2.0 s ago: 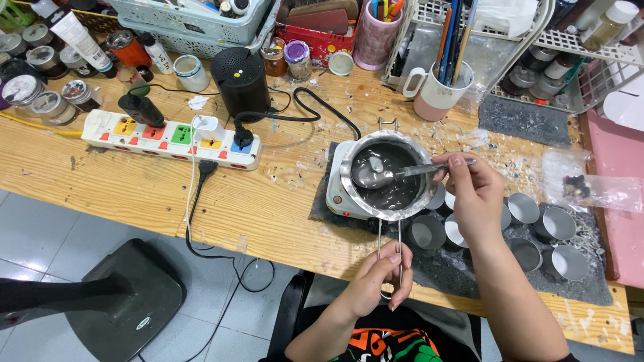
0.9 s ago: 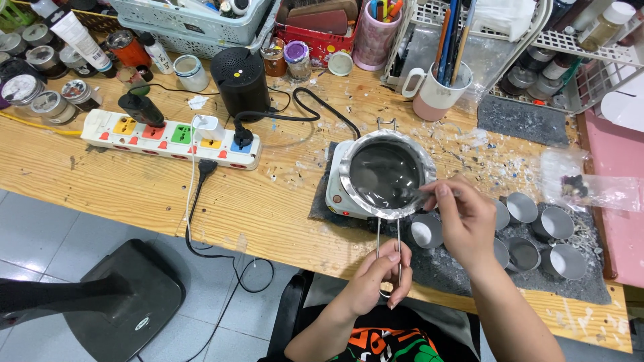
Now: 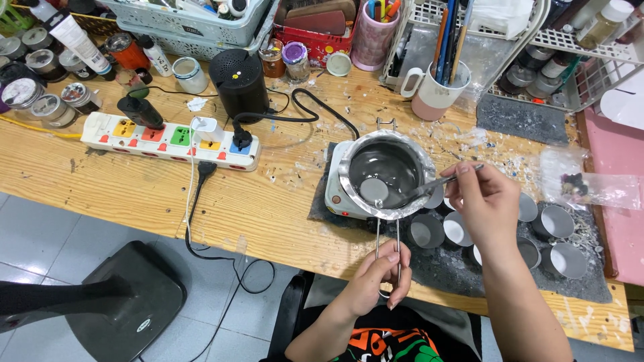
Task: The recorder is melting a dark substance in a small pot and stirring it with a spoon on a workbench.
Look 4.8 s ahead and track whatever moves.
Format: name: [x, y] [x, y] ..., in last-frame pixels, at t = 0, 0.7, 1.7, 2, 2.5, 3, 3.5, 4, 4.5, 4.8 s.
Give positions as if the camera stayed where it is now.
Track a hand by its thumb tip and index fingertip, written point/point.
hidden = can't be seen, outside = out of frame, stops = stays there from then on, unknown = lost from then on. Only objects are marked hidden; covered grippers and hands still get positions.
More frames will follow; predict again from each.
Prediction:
metal spoon: [428, 187] [424, 179] [420, 182] [414, 181] [415, 190] [413, 183] [419, 167] [409, 197] [417, 186] [431, 178]
right hand: [462, 165]/[446, 174] [468, 154]/[451, 165] [439, 176]/[425, 179] [456, 168]/[438, 172] [434, 194]/[427, 187] [450, 172]/[433, 174] [451, 172]/[442, 169] [425, 193]/[417, 193] [458, 174]/[441, 179] [464, 159]/[449, 167]

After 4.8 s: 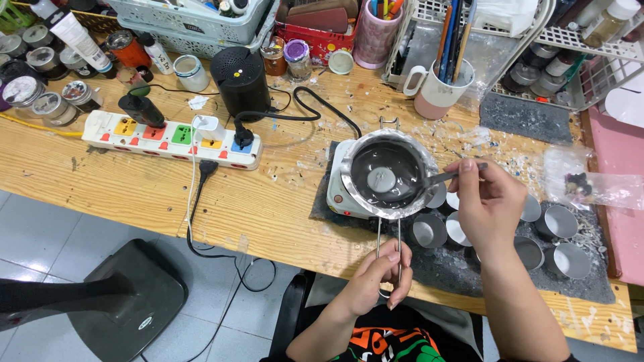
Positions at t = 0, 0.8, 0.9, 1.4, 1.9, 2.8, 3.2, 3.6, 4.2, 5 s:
metal spoon: [435, 179] [432, 168] [429, 170] [422, 204] [419, 215] [414, 217] [433, 198] outside [627, 251] [415, 167]
left hand: [393, 252]/[405, 264] [393, 251]/[404, 264] [393, 251]/[404, 265] [394, 250]/[404, 264] [393, 251]/[404, 265] [394, 251]/[405, 264] [393, 254]/[404, 267] [388, 252]/[399, 264] [392, 253]/[404, 266] [376, 244]/[393, 269]
right hand: [469, 160]/[453, 168] [484, 151]/[466, 160] [483, 155]/[464, 164] [465, 214]/[452, 213] [453, 239]/[446, 237] [448, 247]/[439, 244] [491, 196]/[471, 198] outside outside [474, 193]/[427, 176]

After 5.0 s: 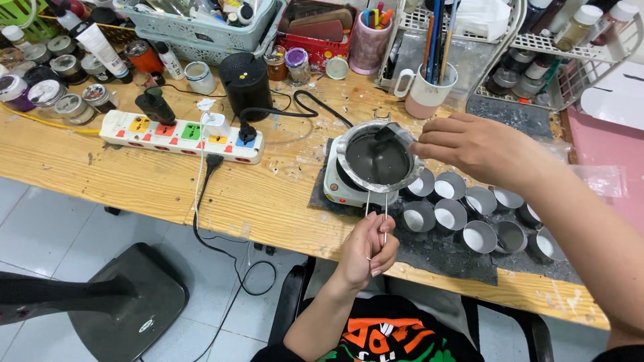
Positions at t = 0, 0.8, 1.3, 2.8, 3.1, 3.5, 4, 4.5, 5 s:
metal spoon: [401, 139] [403, 157] [404, 160] [429, 153] [423, 162] [405, 161] [375, 148] [389, 148] [409, 141]
small steel melting pot with wire handle: [379, 158] [379, 159] [382, 159] [397, 167] [393, 164] [388, 163] [391, 162] [386, 157] [383, 157]
left hand: [369, 210]/[384, 232] [374, 211]/[392, 231] [362, 209]/[376, 196] [344, 196]/[363, 219] [352, 188]/[371, 220] [374, 203]/[393, 227] [379, 199]/[391, 225] [371, 197]/[384, 221] [367, 196]/[382, 219]
right hand: [451, 159]/[411, 146] [416, 153]/[413, 152] [396, 128]/[406, 128] [429, 139]/[432, 139] [420, 125]/[430, 129] [400, 110]/[411, 119] [371, 130]/[375, 126] [406, 153]/[400, 146] [442, 151]/[421, 143]

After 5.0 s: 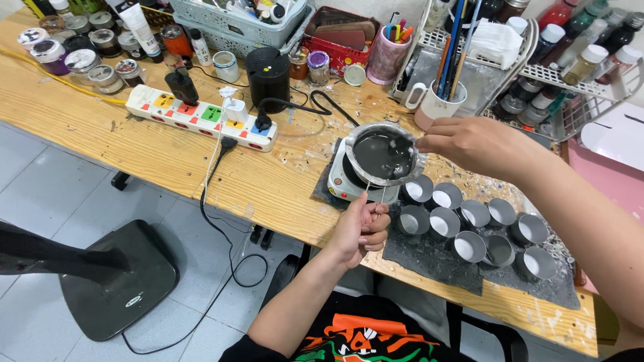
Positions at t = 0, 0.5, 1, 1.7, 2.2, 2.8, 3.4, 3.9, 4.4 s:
metal spoon: [409, 143] [409, 145] [389, 138] [411, 159] [393, 160] [411, 146] [404, 145] [390, 140] [405, 171]
left hand: [364, 191]/[375, 213] [365, 192]/[376, 214] [369, 192]/[382, 213] [370, 194]/[385, 215] [374, 195]/[390, 217] [359, 194]/[377, 203] [330, 173]/[345, 166] [326, 168]/[345, 162] [328, 167]/[344, 161]
right hand: [438, 155]/[420, 146] [438, 155]/[420, 148] [422, 150]/[398, 141] [419, 161]/[418, 152] [396, 163]/[401, 158] [425, 122]/[422, 129] [410, 122]/[419, 127] [394, 144]/[394, 137] [422, 181]/[412, 179]

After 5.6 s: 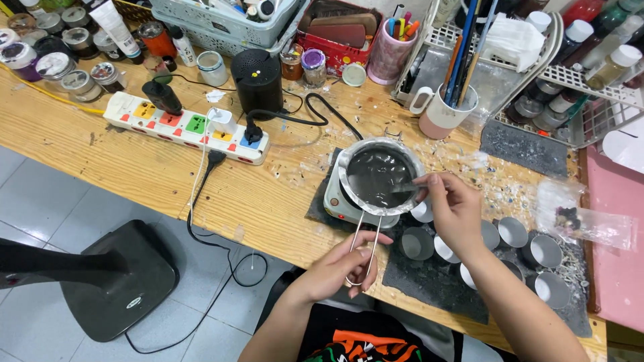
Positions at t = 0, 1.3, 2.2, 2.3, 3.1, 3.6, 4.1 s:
metal spoon: [413, 186] [409, 188] [415, 177] [413, 178] [422, 170] [408, 182] [406, 186]
right hand: [428, 180]/[417, 184] [446, 181]/[428, 184] [424, 181]/[421, 181] [430, 173]/[420, 175] [444, 180]/[438, 179] [435, 175]/[420, 177] [443, 184]/[428, 186]

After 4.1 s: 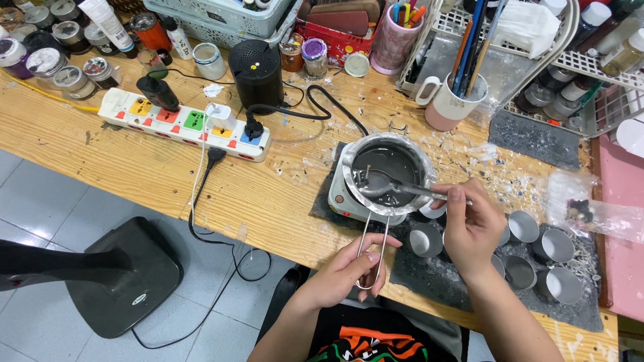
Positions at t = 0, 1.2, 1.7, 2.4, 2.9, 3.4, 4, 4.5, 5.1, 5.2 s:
metal spoon: [413, 189] [403, 214] [403, 214] [411, 208] [413, 202] [480, 228] outside [425, 210] [428, 201] [428, 201]
small steel melting pot with wire handle: [387, 176] [387, 177] [388, 177] [386, 177] [387, 179] [387, 182] [390, 188] stops
left hand: [377, 251]/[397, 245] [376, 251]/[396, 246] [376, 252]/[396, 247] [376, 252]/[396, 249] [376, 253]/[396, 248] [381, 260]/[400, 252] [386, 265]/[408, 256] [400, 273]/[420, 263] [417, 286]/[437, 272] [419, 286]/[438, 273]
right hand: [454, 187]/[437, 189] [434, 240]/[428, 235] [433, 243]/[428, 239] [451, 217]/[438, 212] [466, 205]/[449, 203] [544, 246]/[522, 240] outside [459, 215]/[452, 203] [499, 255]/[507, 252] [496, 259]/[504, 254]

